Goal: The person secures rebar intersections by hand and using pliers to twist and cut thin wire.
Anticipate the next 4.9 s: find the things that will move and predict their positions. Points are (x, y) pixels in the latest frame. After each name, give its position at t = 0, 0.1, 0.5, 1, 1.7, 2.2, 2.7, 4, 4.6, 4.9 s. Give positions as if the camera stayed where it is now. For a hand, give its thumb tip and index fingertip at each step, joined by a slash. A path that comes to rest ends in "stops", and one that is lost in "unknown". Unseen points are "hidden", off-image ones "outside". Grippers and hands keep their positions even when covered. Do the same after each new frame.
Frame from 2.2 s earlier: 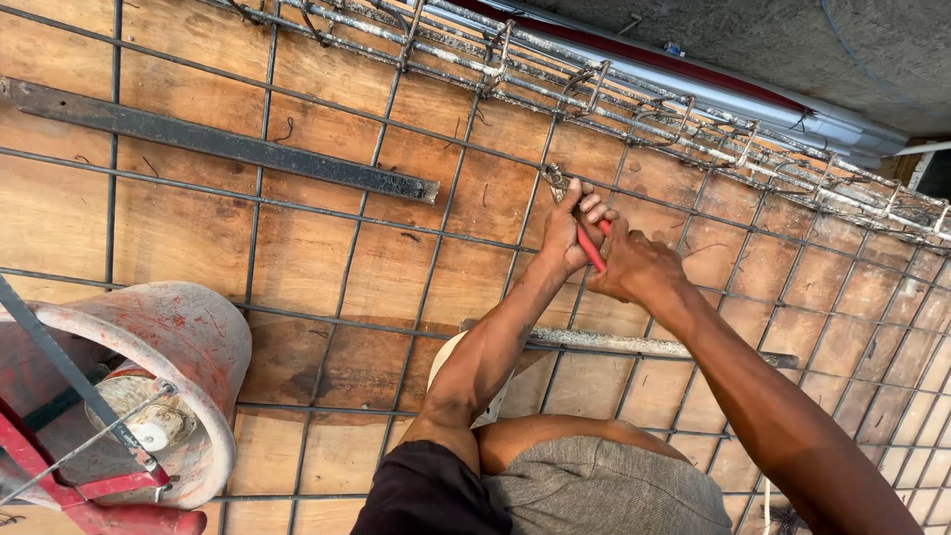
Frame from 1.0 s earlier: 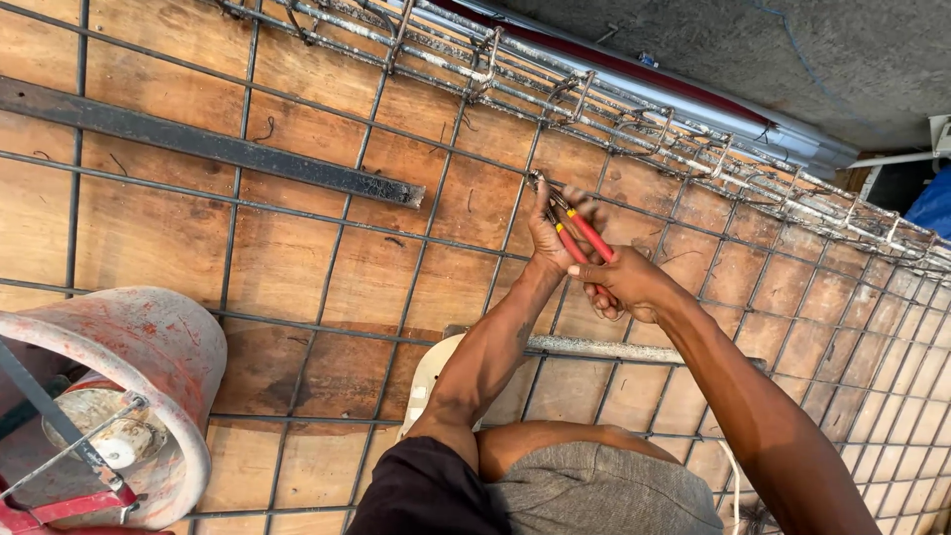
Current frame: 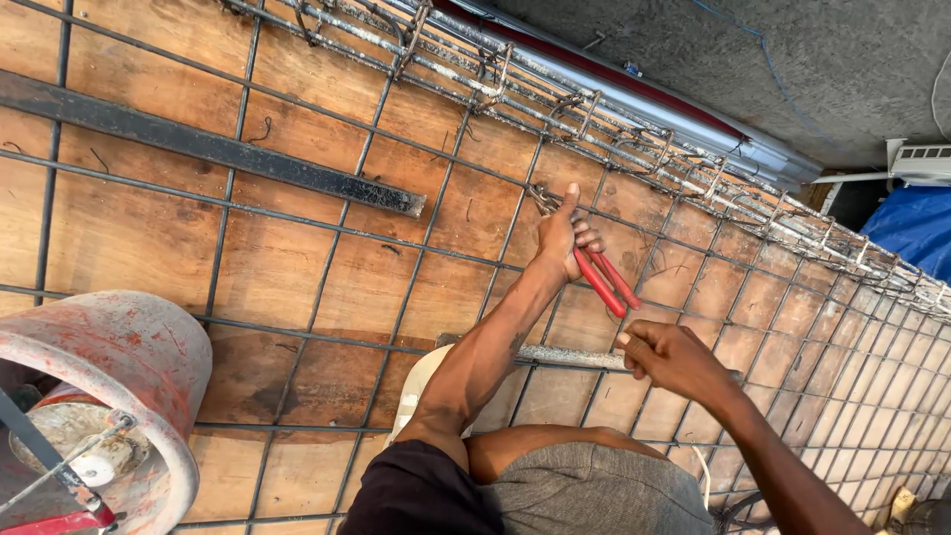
red-handled pliers: (581, 250) (577, 240) (579, 242) (581, 232) (581, 226) (575, 237) (573, 242) (574, 225) (572, 242) (567, 240)
thin tie wire piece: (572, 282) (575, 285) (585, 295) (598, 308) (591, 299) (580, 294) (649, 273) (684, 276) (631, 323) (603, 348)
left hand: (573, 183)/(572, 218) (569, 176)/(568, 212) (571, 178)/(573, 213) (561, 175)/(575, 206) (563, 183)/(582, 202) (558, 179)/(566, 211) (555, 187)/(565, 218) (567, 189)/(581, 195) (579, 186)/(573, 210) (558, 195)/(573, 212)
right hand: (622, 319)/(621, 325) (608, 339)/(611, 301) (583, 313)/(609, 251) (597, 285)/(612, 247) (598, 276)/(612, 229) (608, 287)/(619, 268) (639, 285)/(623, 281) (599, 272)/(593, 252) (603, 271)/(608, 240) (580, 268)/(577, 286)

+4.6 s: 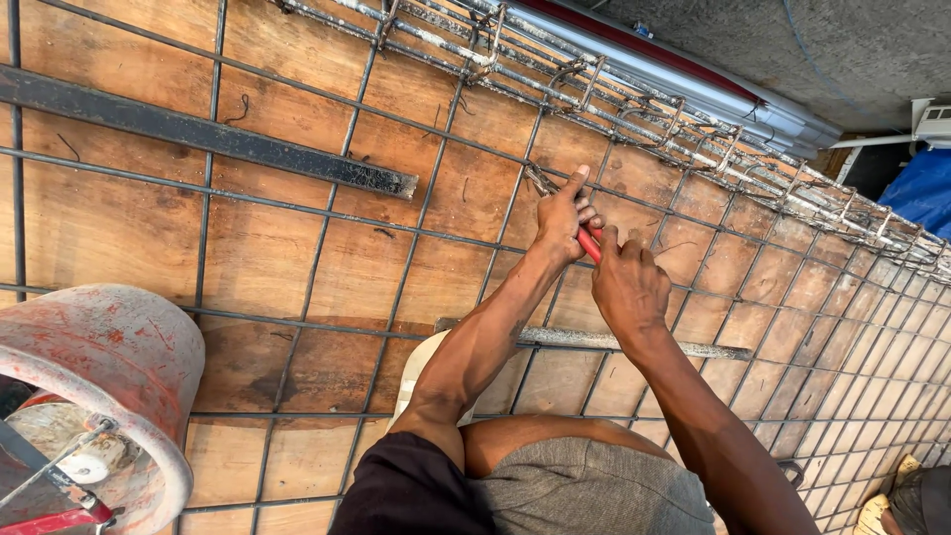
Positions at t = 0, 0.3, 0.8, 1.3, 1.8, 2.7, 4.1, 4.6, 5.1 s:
red-handled pliers: (575, 226) (570, 224) (587, 212) (578, 217) (568, 216) (572, 227) (579, 265) (607, 345) (781, 525)
thin tie wire piece: (632, 312) (602, 336) (607, 337) (617, 335) (620, 345) (627, 337) (552, 379) (635, 380) (632, 414)
left hand: (584, 168)/(578, 192) (562, 176)/(578, 195) (561, 170)/(581, 197) (563, 179)/(579, 198) (564, 190)/(580, 193) (576, 166)/(577, 197) (576, 211)/(580, 225) (626, 303)/(611, 317) (641, 342)/(617, 355)
right hand: (606, 257)/(613, 226) (582, 254)/(578, 272) (597, 272)/(607, 271) (607, 274)/(607, 251) (600, 277)/(601, 228) (585, 278)/(607, 244) (570, 292)/(574, 293) (637, 383)/(621, 361) outside

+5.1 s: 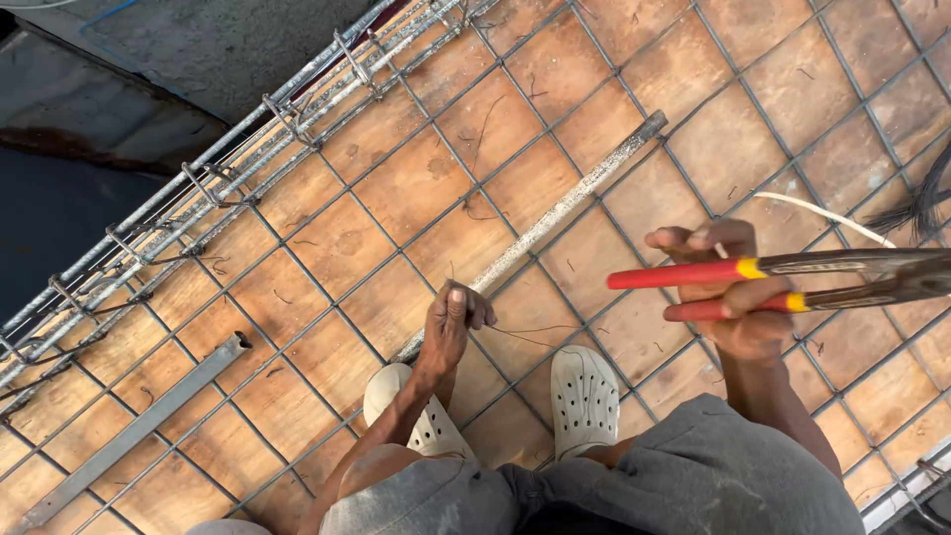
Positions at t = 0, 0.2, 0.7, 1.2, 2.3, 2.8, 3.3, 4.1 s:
red-handled pliers: (773, 284) (763, 260) (656, 275) (652, 310) stops
thin tie wire piece: (532, 330) (501, 307) (529, 362) (563, 259) (637, 207) (646, 85) (611, 91) (597, 99)
left hand: (455, 289)/(472, 304) (367, 280)/(393, 290) (467, 206)/(459, 240) (478, 156)/(515, 139) (497, 220)/(494, 238) (493, 159)/(481, 164) (503, 184)/(497, 186) (518, 183)/(500, 199)
right hand: (776, 329)/(724, 315) (757, 275)/(731, 268) (704, 243)/(718, 230) (533, 237)/(515, 228) (558, 240)/(537, 211) (568, 104)/(560, 104) (547, 111)/(547, 116) (524, 128)/(518, 138)

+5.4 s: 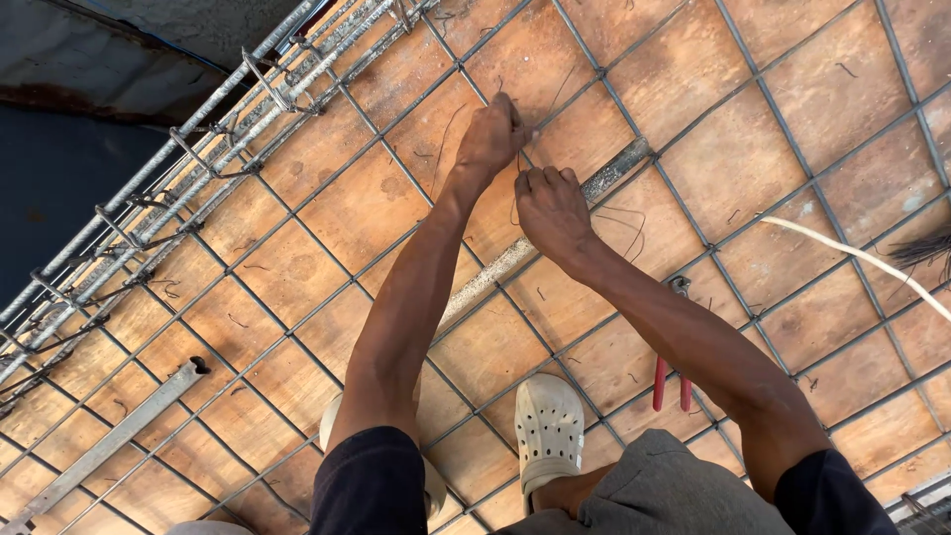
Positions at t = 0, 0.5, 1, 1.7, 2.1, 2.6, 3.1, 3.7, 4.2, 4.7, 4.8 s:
red-handled pliers: (673, 345) (673, 345) (673, 345) (673, 345) (673, 345) (673, 345) (673, 345) (736, 296) (711, 255) (569, 167) (570, 163)
thin tie wire piece: (594, 211) (604, 195) (629, 113) (640, 216) hidden hidden hidden hidden (631, 296) (644, 288) (648, 284)
left hand: (532, 136)/(512, 125) (524, 175)/(530, 152) (522, 147)/(513, 138) (540, 122)/(540, 135) (501, 178)/(505, 181) (571, 184)/(581, 192) (579, 203)/(588, 209) (580, 128)/(588, 132) (576, 171)/(588, 174) (593, 173)/(601, 168) (594, 172)/(602, 168)
right hand: (531, 198)/(527, 182) (525, 172)/(520, 161) (552, 118)/(553, 125) (568, 198)/(561, 161) (575, 270)/(562, 221) (598, 250)/(576, 250) (576, 318)/(567, 314) (685, 348)/(716, 333) (731, 305)/(757, 293) (630, 177)/(618, 160) (630, 175)/(629, 169)

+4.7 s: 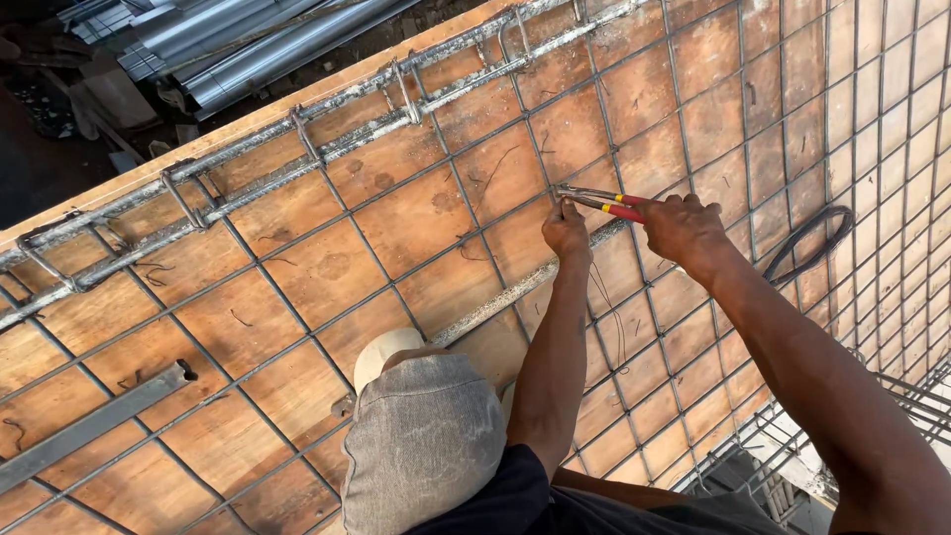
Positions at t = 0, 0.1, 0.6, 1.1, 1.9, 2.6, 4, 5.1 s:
red-handled pliers: (614, 204) (613, 200) (603, 206) (599, 213) (609, 212) (598, 225) (603, 225) (662, 263)
thin tie wire piece: (606, 309) (610, 306) (658, 272) hidden hidden hidden hidden (652, 389)
left hand: (568, 199)/(572, 195) (569, 199)/(573, 195) (575, 196)/(601, 194) (577, 182)/(599, 194) (617, 186)/(618, 199) (574, 197)/(597, 213) (597, 187)/(612, 217) (648, 217)/(637, 209)
right hand: (656, 221)/(634, 201) (654, 219)/(642, 211) (630, 255)/(637, 216) (630, 243)/(642, 219) (662, 230)/(661, 207) (626, 276)/(651, 277) (630, 272)/(626, 223) (678, 301)/(667, 294)

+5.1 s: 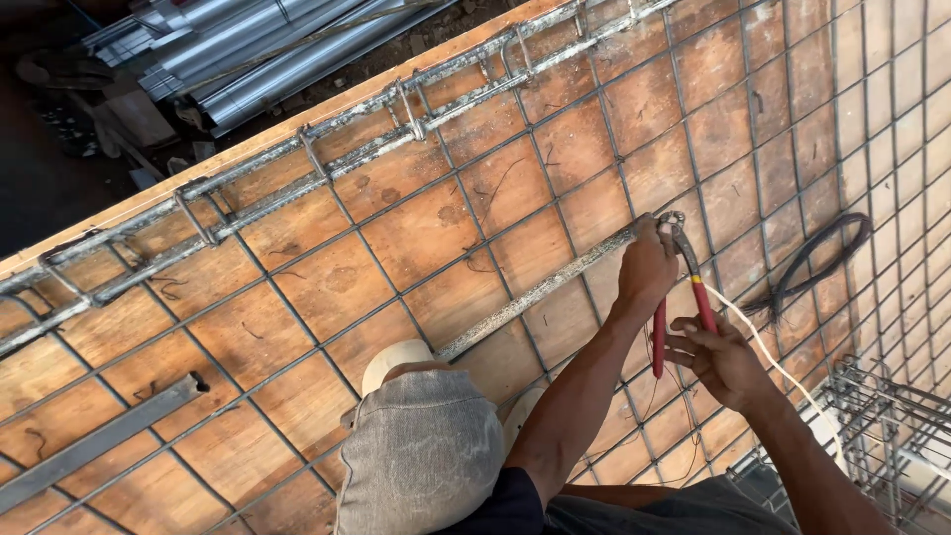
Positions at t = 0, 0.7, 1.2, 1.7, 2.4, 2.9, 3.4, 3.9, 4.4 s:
red-handled pliers: (679, 282) (647, 330) (854, 528) stops
thin tie wire piece: (661, 409) hidden hidden (711, 338) (938, 443) (824, 369) (848, 376) (904, 437) (905, 362)
left hand: (666, 234)/(656, 226) (682, 229)/(677, 220) unknown
right hand: (692, 320)/(682, 313) (633, 345)/(637, 351) (761, 294)/(776, 238) (655, 336)/(645, 325) (943, 528)/outside (812, 469)/(801, 443) (856, 438)/(849, 434) (932, 443)/(944, 436) (885, 383)/(889, 375)

